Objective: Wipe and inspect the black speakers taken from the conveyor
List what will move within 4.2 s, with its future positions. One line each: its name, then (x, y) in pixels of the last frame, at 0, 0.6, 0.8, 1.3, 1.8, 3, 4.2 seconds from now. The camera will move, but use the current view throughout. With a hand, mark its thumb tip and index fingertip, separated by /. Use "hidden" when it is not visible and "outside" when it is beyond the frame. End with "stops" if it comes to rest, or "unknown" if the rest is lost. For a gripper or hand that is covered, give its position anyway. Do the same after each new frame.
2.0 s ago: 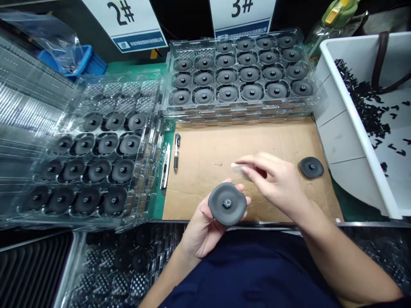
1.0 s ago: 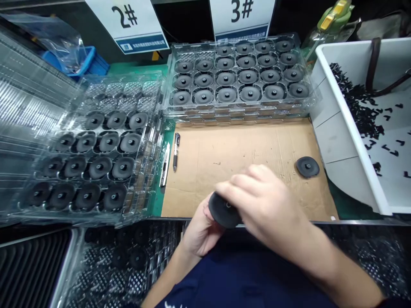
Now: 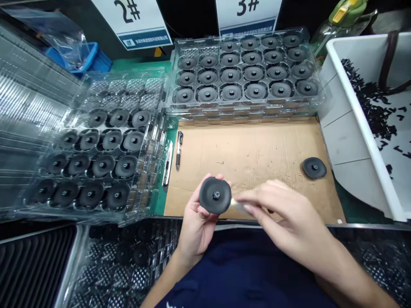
black oval speaker: (215, 195) (221, 194) (220, 196) (228, 199) hidden (234, 206) (237, 207)
white wedge sponge: (239, 206) (258, 194) (216, 188) (238, 207) (206, 210) (243, 182) (243, 182)
left hand: (210, 204)/(212, 177) (216, 206)/(217, 173) (219, 202)/(218, 175) (220, 207)/(225, 179) unknown
right hand: (241, 201)/(229, 196) (259, 193)/(251, 185) (237, 205)/(224, 190) (244, 213)/(229, 208) (230, 203)/(213, 203) (257, 193)/(248, 192) (276, 217)/(273, 215)

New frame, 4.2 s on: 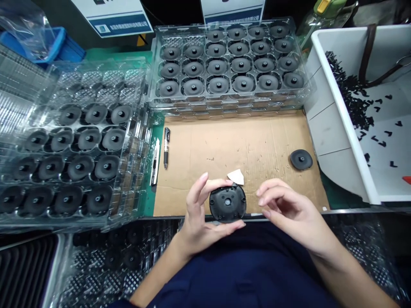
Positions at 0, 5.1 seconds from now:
left hand: (240, 223)/(207, 175) (259, 57)/(253, 55)

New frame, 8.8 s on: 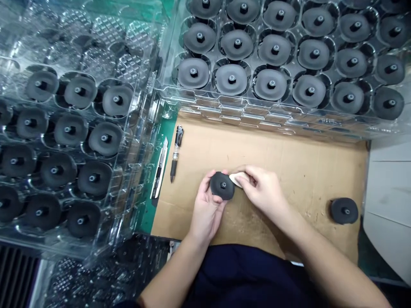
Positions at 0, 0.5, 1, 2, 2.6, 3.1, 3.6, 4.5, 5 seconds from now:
black oval speaker: (222, 186) (223, 185) (221, 186) (240, 209) (252, 301) outside outside outside outside
white wedge sponge: (238, 179) (235, 190) (222, 183) (274, 209) outside outside outside (277, 303) (275, 295)
left hand: (223, 195)/(214, 175) (222, 196)/(214, 175) (222, 196)/(214, 174) (237, 225)/(233, 188) outside/(247, 247) outside/(279, 287) outside outside/(272, 281) outside/(263, 276)
right hand: (233, 190)/(227, 188) (233, 193)/(226, 190) (235, 177)/(226, 174) (281, 224)/(272, 210) outside outside outside outside outside

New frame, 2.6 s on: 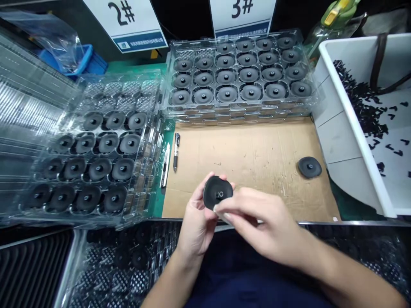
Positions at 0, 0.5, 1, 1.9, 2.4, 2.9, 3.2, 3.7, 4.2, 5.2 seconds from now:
black oval speaker: (218, 194) (241, 205) (240, 212) (235, 213) (228, 199) (228, 200) (217, 199) (231, 210) (224, 202) (217, 181)
white wedge sponge: (221, 214) (244, 190) (228, 185) (243, 207) (234, 190) (264, 197) (222, 222) (226, 192) (228, 169) (201, 185)
left hand: (228, 206)/(217, 173) (230, 226)/(232, 182) (226, 217)/(241, 191) (230, 227)/(233, 187) (227, 221)/(224, 180) (230, 221)/(221, 177) (225, 211)/(215, 179) (220, 218)/(227, 183) (209, 208)/(225, 182) (219, 193)/(220, 174)
right hand: (223, 205)/(211, 207) (260, 202)/(245, 197) (247, 189)/(228, 188) (264, 208)/(244, 208) (249, 208)/(236, 199) (262, 200)/(253, 187) (225, 219)/(210, 215) (245, 206)/(230, 202) (240, 178)/(228, 176) (221, 200)/(205, 191)

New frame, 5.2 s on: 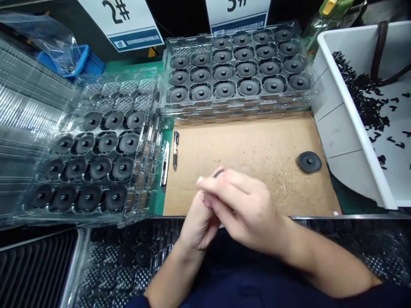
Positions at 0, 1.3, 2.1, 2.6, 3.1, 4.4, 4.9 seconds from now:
black oval speaker: (217, 178) (224, 197) (218, 194) (215, 194) hidden (218, 197) (213, 226)
white wedge sponge: (200, 181) (226, 178) (230, 177) (221, 205) (198, 200) (243, 181) (243, 181)
left hand: (219, 190)/(220, 171) (215, 205)/(221, 179) (209, 200)/(210, 175) (220, 209)/(213, 172) (217, 200)/(230, 179) (230, 215)/(197, 174) (214, 228)/(214, 221)
right hand: (221, 196)/(205, 188) (239, 189)/(227, 185) (239, 192)/(232, 175) (230, 215)/(214, 213) (216, 199)/(201, 200) unknown

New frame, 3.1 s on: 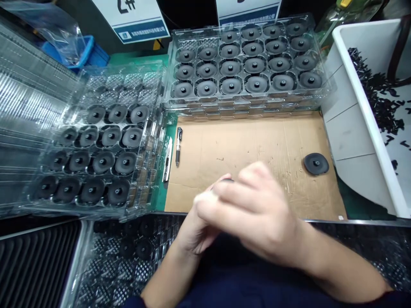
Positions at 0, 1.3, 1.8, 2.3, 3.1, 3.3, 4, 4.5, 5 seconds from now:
black oval speaker: hidden (221, 198) (214, 226) hidden hidden hidden hidden hidden hidden
white wedge sponge: (200, 200) (246, 181) (246, 181) (246, 183) (251, 181) (262, 180) (261, 180) (262, 179) (262, 175)
left hand: (221, 201)/(233, 180) (233, 216)/(200, 174) (216, 228)/(215, 221) (95, 265)/(92, 261) (150, 267)/(152, 256) (164, 251)/(165, 240) (174, 239)/(181, 226) (178, 180)/(171, 171) (173, 182)/(169, 175)

